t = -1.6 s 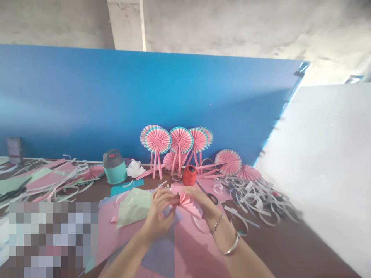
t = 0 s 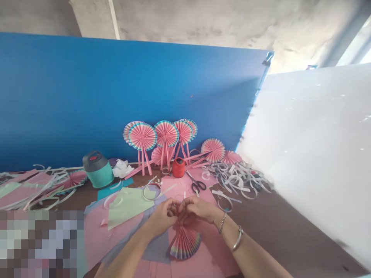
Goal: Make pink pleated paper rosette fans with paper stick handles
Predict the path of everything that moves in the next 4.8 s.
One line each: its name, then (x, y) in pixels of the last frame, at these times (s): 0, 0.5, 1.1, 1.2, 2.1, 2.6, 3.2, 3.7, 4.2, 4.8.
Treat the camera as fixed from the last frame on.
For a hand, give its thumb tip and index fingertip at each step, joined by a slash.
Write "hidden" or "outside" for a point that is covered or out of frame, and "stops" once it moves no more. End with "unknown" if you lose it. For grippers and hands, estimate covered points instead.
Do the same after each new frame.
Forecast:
pink pleated paper rosette: (182, 228) (182, 228) (181, 227) (181, 227) (178, 227) (178, 219) (176, 212) (177, 211) (178, 213) (177, 208)
left hand: (173, 221)/(181, 209) (171, 220)/(179, 206) (174, 213)/(174, 217) (175, 212)/(174, 216) (176, 205)/(176, 207) (172, 217)/(174, 219) (172, 212)/(174, 213) (174, 208)/(178, 207) (178, 202)/(175, 209) (168, 207)/(167, 209)
right hand: (184, 214)/(180, 214) (182, 223)/(179, 223) (180, 224)/(178, 224) (179, 223)/(179, 225) (175, 218)/(177, 222) (178, 213)/(178, 213) (180, 209)/(174, 210) (178, 203)/(176, 209) (178, 203)/(176, 209) (186, 202)/(184, 209)

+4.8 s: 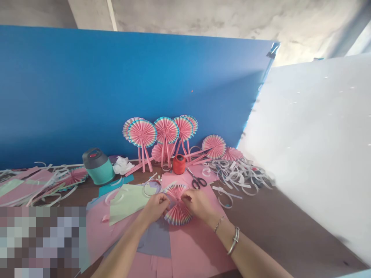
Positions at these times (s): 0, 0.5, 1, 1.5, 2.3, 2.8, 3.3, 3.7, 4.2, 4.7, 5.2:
pink pleated paper rosette: (177, 204) (177, 205) (177, 205) (174, 205) (175, 213) (176, 213) (174, 210) (176, 215) stops
curled white paper strip: hidden hidden hidden (200, 215) (192, 230) (195, 221) (193, 218) (193, 214) (187, 214) hidden hidden
left hand: (169, 203)/(168, 206) (164, 200)/(168, 199) (170, 202)/(173, 207) (164, 202)/(165, 207) (177, 207)/(178, 219) (173, 208)/(176, 210) (166, 209)/(167, 213) (174, 208)/(177, 212) (175, 207)/(175, 211) (175, 206)/(172, 207) (175, 205)/(173, 199)
right hand: (186, 199)/(185, 205) (186, 202)/(184, 208) (181, 197)/(184, 203) (186, 187)/(186, 191) (175, 205)/(174, 212) (184, 189)/(182, 194) (184, 195)/(188, 203) (184, 188)/(182, 194) (189, 195)/(190, 196) (216, 206)/(206, 206) (203, 177)/(202, 179)

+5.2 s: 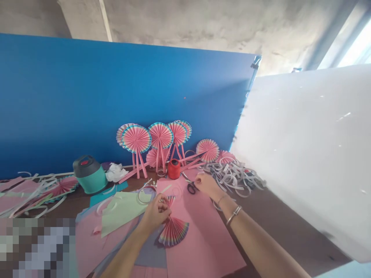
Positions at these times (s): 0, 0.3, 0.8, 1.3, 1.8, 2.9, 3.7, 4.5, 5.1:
black-handled scissors: (190, 184) (190, 183) (200, 190) (189, 208) (182, 209) (178, 209) (178, 209) (190, 186) (190, 185)
left hand: (170, 212)/(168, 205) (167, 207)/(169, 199) (167, 207)/(171, 199) (169, 204)/(172, 195) (171, 203)/(173, 193) (171, 204)/(173, 191) (170, 204)/(171, 190) (172, 200)/(176, 197) (179, 209)/(186, 205)
right hand: (198, 181)/(197, 183) (194, 189)/(193, 183) (201, 198)/(197, 190) (201, 212)/(190, 208) (190, 213)/(179, 210) (186, 213)/(173, 211) (187, 214)/(174, 213) (196, 190)/(193, 187) (181, 203)/(177, 207)

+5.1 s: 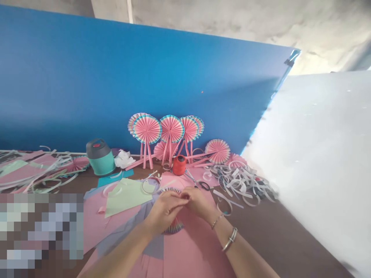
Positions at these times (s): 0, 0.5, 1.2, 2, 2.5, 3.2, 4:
pink pleated paper rosette: (171, 209) (172, 210) (157, 181) (162, 185) (162, 190) stops
left hand: (182, 205)/(190, 202) (171, 199)/(172, 185) (155, 184)/(154, 173) (164, 187)/(164, 185) (163, 189)/(165, 191) (168, 198)/(170, 194) (166, 194)/(165, 197)
right hand: (184, 199)/(180, 202) (194, 192)/(187, 188) (185, 192)/(185, 196) (170, 201)/(162, 191) (171, 198)/(170, 206) (173, 199)/(170, 203) (171, 197)/(172, 207)

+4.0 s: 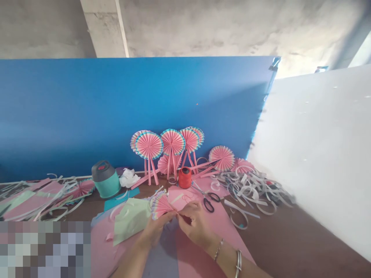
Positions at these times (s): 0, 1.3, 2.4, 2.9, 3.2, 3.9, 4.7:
pink pleated paper rosette: (169, 210) (167, 205) (166, 210) (165, 204) stops
left hand: (174, 211)/(174, 215) (169, 201)/(171, 199) unknown
right hand: (180, 214)/(183, 226) (186, 214)/(181, 213) (187, 211)/(178, 214) (188, 209)/(179, 208) stops

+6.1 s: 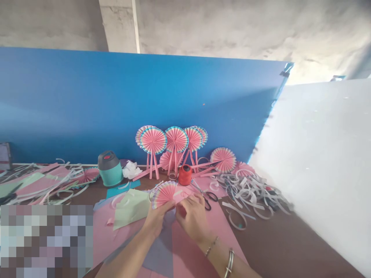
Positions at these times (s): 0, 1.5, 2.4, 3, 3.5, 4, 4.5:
left hand: (175, 201)/(175, 195) (176, 200)/(177, 204) (172, 196)/(175, 198) (168, 196)/(169, 197) (169, 199)/(167, 196) (168, 197)/(166, 193) (165, 192)/(162, 191)
right hand: (181, 207)/(179, 212) (177, 204)/(177, 213) (179, 205)/(178, 205) (185, 201)/(182, 204) (187, 198)/(182, 195) (186, 199)/(182, 201) (186, 200)/(182, 203)

